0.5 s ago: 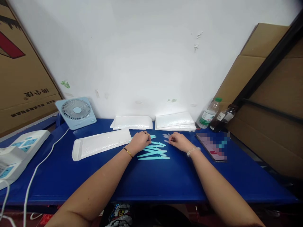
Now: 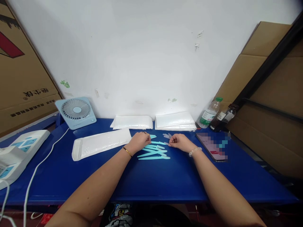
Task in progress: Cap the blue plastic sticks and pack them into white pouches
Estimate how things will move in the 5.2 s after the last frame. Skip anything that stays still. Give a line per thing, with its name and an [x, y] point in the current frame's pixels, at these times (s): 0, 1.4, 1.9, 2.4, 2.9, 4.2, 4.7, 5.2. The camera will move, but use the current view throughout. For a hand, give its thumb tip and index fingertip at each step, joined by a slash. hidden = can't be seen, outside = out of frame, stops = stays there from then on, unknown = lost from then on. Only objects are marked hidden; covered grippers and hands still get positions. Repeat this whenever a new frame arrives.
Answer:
blue plastic stick: [154, 143] [148, 139] [149, 139] [151, 146] hidden hidden hidden hidden
blue plastic stick: hidden hidden hidden hidden [145, 137] [151, 137] stops
clear plastic cap: [167, 144] [163, 139] [162, 139] [164, 144] hidden hidden hidden hidden
left hand: [151, 142]/[150, 144] [144, 139]/[145, 140] [144, 139]/[145, 140] [147, 142]/[148, 143] [141, 136]/[141, 139] [148, 138]/[148, 139] [150, 139]/[151, 137] [149, 138]/[151, 137]
right hand: [169, 145]/[171, 145] [164, 140]/[164, 140] [163, 140]/[163, 140] [164, 143]/[163, 143] [168, 138]/[168, 140] [164, 137]/[163, 136] stops

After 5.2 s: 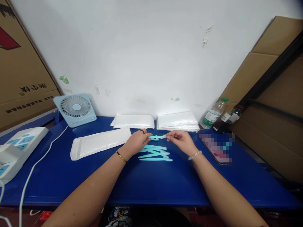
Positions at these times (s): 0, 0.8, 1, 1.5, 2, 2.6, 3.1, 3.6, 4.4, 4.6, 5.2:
blue plastic stick: [154, 137] [154, 140] [154, 147] hidden hidden hidden hidden hidden hidden hidden hidden
blue plastic stick: hidden hidden hidden [149, 137] [150, 136] [152, 137] [154, 141] hidden hidden hidden hidden
clear plastic cap: hidden hidden hidden [167, 137] [165, 134] [164, 136] [163, 143] hidden hidden hidden hidden
clear plastic cap: hidden hidden hidden hidden hidden hidden hidden [170, 138] [165, 135] [164, 136] [162, 140]
left hand: [151, 139]/[153, 137] [154, 143]/[155, 140] [149, 140]/[150, 137] [146, 137]/[145, 138] [146, 136]/[146, 138] [148, 137]/[147, 138] [152, 140]/[150, 141] [147, 142]/[147, 143] [151, 140]/[149, 141] stops
right hand: [168, 138]/[166, 136] [165, 142]/[164, 141] [171, 139]/[170, 139] [170, 137]/[170, 139] [169, 137]/[168, 137] [168, 138]/[167, 139] [168, 137]/[166, 138] [172, 140]/[169, 137] [168, 134]/[168, 133] [166, 135]/[166, 133] [161, 141]/[162, 140]

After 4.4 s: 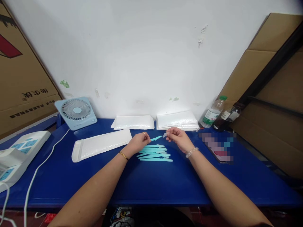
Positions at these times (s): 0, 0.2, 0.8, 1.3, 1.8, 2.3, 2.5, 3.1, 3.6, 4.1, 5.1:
white padded pouch: [102, 144] [102, 144] [102, 144] [102, 144] [102, 144] [102, 144] [101, 146] [138, 158] [141, 162] [140, 157] [143, 138]
bunch of blue plastic sticks: [155, 153] [155, 153] [155, 153] [158, 149] [156, 149] [158, 149] [158, 149] [163, 139] [162, 146] [167, 139] [169, 136]
left hand: [151, 140]/[149, 142] [151, 140]/[149, 142] [153, 142]/[151, 142] [153, 152]/[152, 149] [153, 151]/[152, 148] [162, 156]/[158, 152] [143, 140]/[138, 133] [138, 143]/[129, 130] [158, 146]/[156, 140] [135, 171]/[150, 148] [148, 147]/[150, 135]
right hand: [167, 134]/[167, 133] [165, 135]/[165, 134] [161, 141]/[161, 140] [160, 154]/[157, 149] [159, 151]/[157, 147] [162, 149]/[161, 147] [166, 148]/[165, 147] [170, 141]/[172, 141] [162, 148]/[163, 145] [171, 143]/[173, 143] [179, 134]/[177, 133]

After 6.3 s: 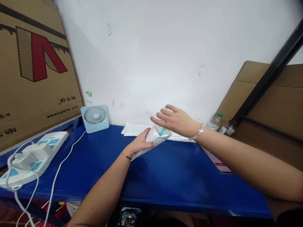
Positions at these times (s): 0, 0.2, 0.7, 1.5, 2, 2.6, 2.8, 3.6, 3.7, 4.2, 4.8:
white padded pouch: [151, 139] [151, 137] [160, 136] [177, 119] [181, 129] stops
white padded pouch: [136, 129] [136, 129] [136, 129] [136, 129] [136, 129] [148, 139] [147, 139] [132, 127] [129, 124] [121, 136] [123, 143]
bunch of blue plastic sticks: hidden hidden hidden hidden hidden hidden hidden [161, 153] [159, 154] [157, 154] [166, 159]
left hand: [156, 144]/[156, 131] [156, 142]/[155, 129] [157, 138]/[157, 132] [148, 133]/[151, 135] [142, 136]/[142, 135] [142, 131]/[144, 131] [141, 128]/[141, 127] [134, 121]/[136, 115] [131, 120]/[133, 113] [141, 137]/[139, 123] [151, 156]/[150, 155]
right hand: [162, 119]/[153, 120] [167, 117]/[162, 108] [168, 120]/[165, 118] [191, 118]/[190, 122] [163, 136]/[160, 128] [165, 146]/[158, 143] [170, 158]/[163, 146] [161, 158]/[158, 149] [163, 158]/[158, 149] [162, 162]/[157, 150] [175, 154]/[171, 151]

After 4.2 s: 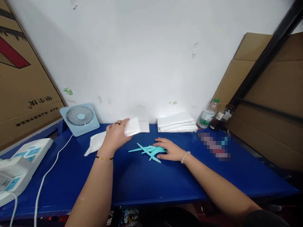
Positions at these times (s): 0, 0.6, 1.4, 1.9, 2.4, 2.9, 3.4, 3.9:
white padded pouch: [111, 136] [115, 143] stops
bunch of blue plastic sticks: [151, 151] [162, 155] stops
blue plastic stick: hidden [153, 151] [161, 140] [159, 139] stops
blue plastic stick: hidden hidden hidden [158, 148] [153, 142] [155, 141] [157, 140] hidden
blue plastic stick: hidden hidden hidden hidden hidden hidden [159, 152] [156, 141]
left hand: [134, 135]/[130, 120] [147, 153]/[146, 152] [154, 141]/[153, 143] [157, 149]/[155, 151] [154, 142]/[152, 141] [154, 145]/[153, 146] [158, 153]/[156, 153] [153, 143]/[152, 141]
right hand: [159, 158]/[153, 146] [173, 148]/[168, 145] [169, 141]/[169, 143] [164, 148]/[164, 146] [170, 142]/[172, 142] [168, 146]/[169, 146] [170, 149]/[171, 149] [173, 141]/[172, 140]

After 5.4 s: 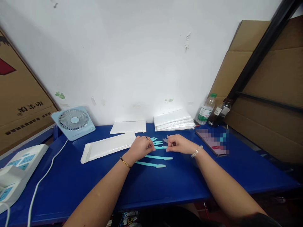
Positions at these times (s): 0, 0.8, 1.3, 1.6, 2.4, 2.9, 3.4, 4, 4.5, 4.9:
blue plastic stick: [158, 157] [158, 150] hidden hidden hidden hidden hidden hidden hidden hidden
blue plastic stick: [150, 164] [150, 164] [153, 162] [153, 161] [154, 149] hidden hidden hidden hidden hidden
blue plastic stick: hidden hidden hidden hidden hidden [152, 142] [153, 143] [154, 146] [154, 156] [154, 156]
left hand: [155, 149]/[152, 150] [154, 149]/[152, 151] [151, 164]/[151, 161] [152, 159]/[151, 158] [150, 149]/[150, 152] [149, 141]/[148, 145] [150, 142]/[149, 145] [150, 143]/[150, 146] [151, 152]/[150, 150] [147, 150]/[146, 151]
right hand: [167, 151]/[173, 150] [169, 151]/[169, 152] [169, 145]/[170, 147] [165, 160]/[164, 155] [161, 151]/[163, 152] [167, 140]/[166, 140] [165, 143]/[167, 144] [165, 143]/[167, 144] [169, 150]/[171, 150] [170, 151]/[171, 151]

